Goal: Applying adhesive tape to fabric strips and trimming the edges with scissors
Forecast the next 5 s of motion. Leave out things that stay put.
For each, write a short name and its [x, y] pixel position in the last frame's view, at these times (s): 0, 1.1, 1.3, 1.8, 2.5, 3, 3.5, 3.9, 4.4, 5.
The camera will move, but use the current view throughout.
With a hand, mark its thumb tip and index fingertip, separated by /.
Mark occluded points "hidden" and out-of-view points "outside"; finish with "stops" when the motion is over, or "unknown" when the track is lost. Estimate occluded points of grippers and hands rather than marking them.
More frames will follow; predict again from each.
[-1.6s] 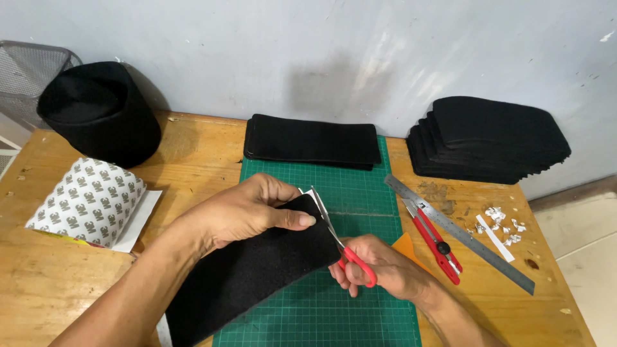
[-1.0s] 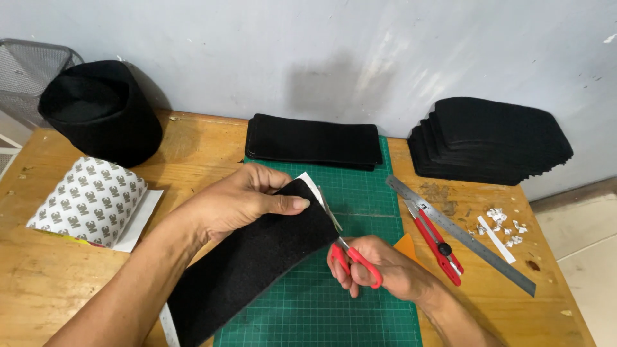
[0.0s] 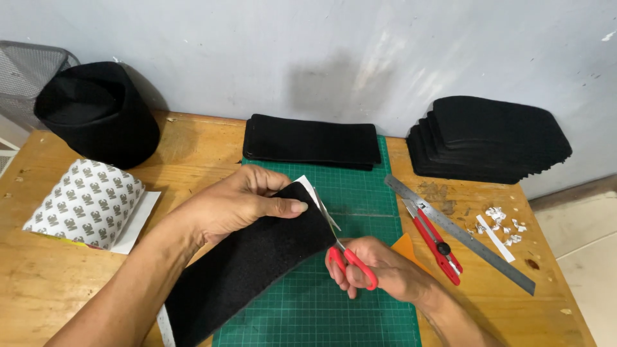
left hand: [305, 210]/[298, 213] [307, 209]/[296, 220] [306, 210]/[298, 221] [306, 211]/[307, 220] [303, 206]/[299, 215] [298, 193]/[288, 204] [311, 211]/[285, 222] [313, 219]/[306, 230] [310, 216]/[299, 227] [308, 215]/[302, 224]
right hand: [343, 261]/[348, 288] [341, 278]/[351, 288] [342, 276]/[350, 286] [339, 277]/[352, 285] [351, 272]/[341, 283] [351, 276]/[338, 287] [346, 278]/[343, 287] [340, 275]/[341, 285] stops

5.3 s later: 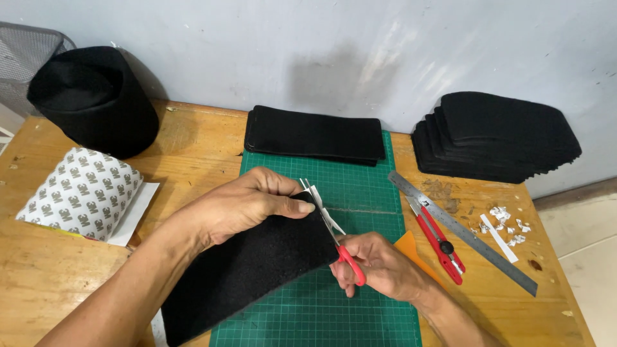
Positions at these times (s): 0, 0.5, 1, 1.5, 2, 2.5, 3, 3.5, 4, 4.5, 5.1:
red-handled scissors: [335, 240] [346, 241] [346, 243] [349, 250] [347, 247] [342, 241] [364, 265] [418, 208] [373, 245] [379, 227] [419, 215]
black fabric strip with tape backing: [247, 268] [247, 270] [244, 251] [235, 238] [253, 268] [254, 272] [248, 263] [260, 269] [277, 282] [282, 269] [283, 269]
thin sliver of tape: hidden hidden hidden [316, 192] [321, 199] [326, 206] [331, 213] [344, 223] hidden hidden [350, 225]
left hand: [313, 211]/[305, 219] [313, 215]/[308, 224] [300, 191]/[297, 196] [283, 174]/[266, 182] [318, 211]/[291, 223] [318, 216]/[306, 228] [310, 208]/[312, 210] [322, 216]/[307, 228] [337, 240]/[319, 245] [330, 225]/[321, 232] [333, 226]/[343, 231]
right hand: [343, 272]/[348, 283] [358, 270]/[345, 286] [364, 271]/[349, 290] [376, 280]/[351, 294] [356, 270]/[344, 287] [342, 274]/[348, 285] [388, 306]/[361, 296] [367, 233]/[382, 214] [350, 241]/[366, 230] [350, 238]/[365, 221] [369, 224]/[393, 206]

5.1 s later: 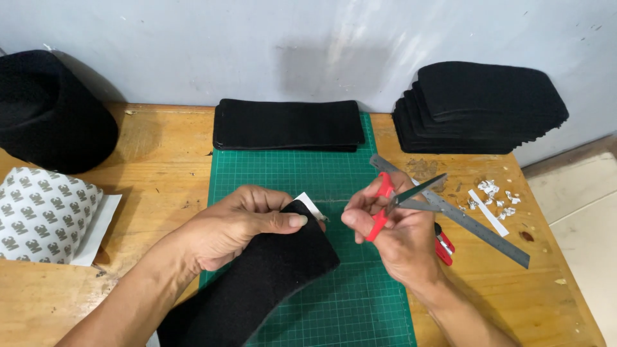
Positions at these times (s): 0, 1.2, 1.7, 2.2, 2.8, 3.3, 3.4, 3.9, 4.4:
red-handled scissors: [395, 202] [344, 220] [373, 185] [350, 205] [346, 204] [356, 178] [359, 177] [344, 191] [340, 208]
black fabric strip with tape backing: [251, 277] [245, 286] [240, 290] [236, 286] stops
thin sliver of tape: [323, 220] hidden [342, 196] [323, 219] [313, 226] [307, 197] [306, 194] [287, 197] [268, 200]
white tape offcut strip: hidden [317, 224] [315, 232] [313, 242] stops
left hand: [303, 223]/[317, 227] [305, 222]/[305, 231] [298, 227]/[296, 240] [308, 219]/[318, 208] [304, 234]/[313, 217] [299, 206]/[309, 196] [299, 203]/[306, 191] [300, 206]/[289, 199] [281, 208]/[291, 191]
right hand: [345, 217]/[368, 195] [337, 225]/[342, 212] [351, 199]/[366, 185] [329, 224]/[347, 203] [319, 233]/[334, 210] [336, 216]/[356, 201] [339, 215]/[360, 208] [348, 222]/[375, 186] [347, 243]/[360, 232]

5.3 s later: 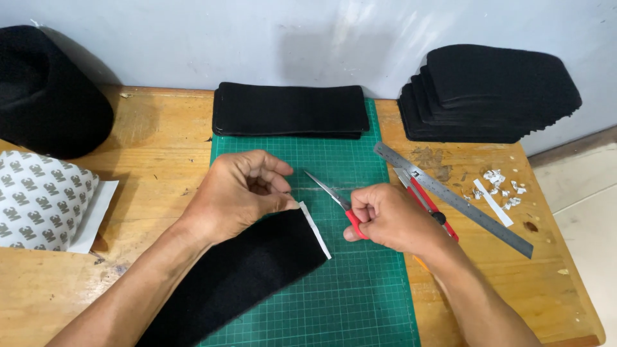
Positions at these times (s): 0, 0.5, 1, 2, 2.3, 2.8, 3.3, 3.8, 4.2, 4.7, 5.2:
black fabric strip with tape backing: [237, 275] [237, 275] [237, 275] [237, 275] [244, 271] [254, 270] stops
thin sliver of tape: hidden hidden hidden [328, 189] [408, 183] [496, 177] [493, 175] [496, 175] [497, 175] [510, 181] [498, 177]
left hand: [292, 208]/[292, 176] [290, 195]/[292, 172] [299, 211]/[296, 181] [308, 202]/[314, 181] [300, 253]/[282, 194] [294, 251]/[284, 195] stops
right hand: [356, 234]/[360, 230] [355, 239]/[358, 237] [334, 210]/[336, 212] [333, 195]/[329, 190] [482, 168]/[464, 167] [506, 180]/[502, 173] [497, 180]/[496, 175] [519, 185]/[504, 171] [519, 174]/[500, 176] [537, 180]/[512, 173] [510, 175]/[502, 177]

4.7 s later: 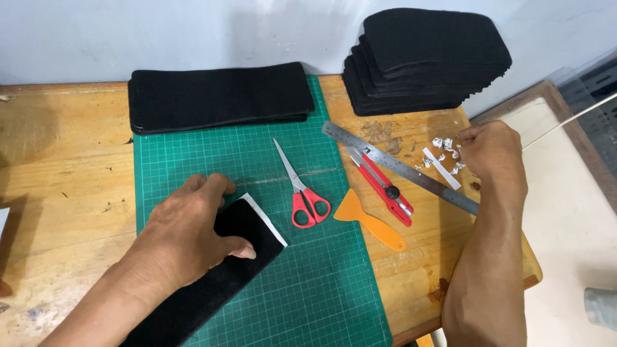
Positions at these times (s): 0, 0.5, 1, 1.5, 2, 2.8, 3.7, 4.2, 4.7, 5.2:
red-handled scissors: [299, 185] [299, 185] [299, 185] [299, 185] [299, 185] [295, 195] [276, 197] [337, 144] [437, 115] [371, 150]
black fabric strip with tape backing: [205, 282] [203, 283] [203, 283] [202, 283] [188, 288] [160, 292] [159, 304] [160, 299] [174, 286] [161, 293]
thin sliver of tape: [455, 147] [444, 144] [443, 144] [442, 144] hidden hidden hidden hidden hidden hidden
white tape offcut strip: [267, 221] [267, 220] [267, 219] [267, 220] [264, 220] [255, 212] [266, 212] [331, 158] [432, 142] [415, 155]
left hand: [250, 255]/[231, 193] [250, 254]/[232, 195] [251, 254]/[232, 194] [249, 255]/[232, 194] [247, 255]/[229, 196] [238, 223]/[222, 218] [248, 225]/[237, 232] [244, 226]/[228, 235] [242, 219]/[248, 215] [241, 206]/[231, 218]
right hand: [479, 144]/[456, 139] [454, 141]/[448, 144] [442, 153]/[450, 143] [462, 149]/[449, 140] [381, 169]/[386, 181] [322, 215]/[331, 209] [286, 217]/[294, 185] [345, 170]/[363, 136] [458, 144]/[470, 115] [354, 174]/[354, 176]

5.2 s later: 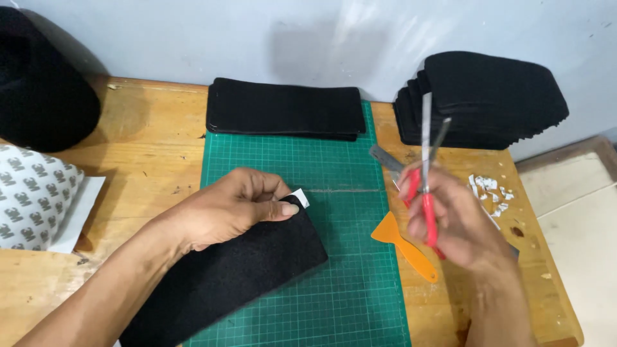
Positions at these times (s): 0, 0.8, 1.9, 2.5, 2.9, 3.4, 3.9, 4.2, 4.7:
red-handled scissors: [427, 177] [336, 223] [327, 230] [326, 231] [325, 237] [326, 235] [323, 230] stops
black fabric strip with tape backing: [227, 273] [224, 259] [224, 273] [222, 272] [223, 272] [225, 277] [225, 275] [222, 273] [217, 272]
left hand: [296, 209]/[287, 219] [286, 182]/[283, 187] [298, 206]/[295, 207] [296, 205]/[291, 209] [295, 205]/[292, 207] [296, 210]/[294, 212] [297, 208]/[293, 211] [294, 209]/[295, 209] [290, 208]/[290, 209]
right hand: [405, 198]/[405, 199] [340, 266]/[343, 259] [330, 274]/[345, 262] [328, 272]/[349, 263] [324, 275]/[314, 269] [325, 277]/[342, 265] [326, 273]/[339, 266] [323, 271]/[341, 265] [318, 267]/[337, 266]

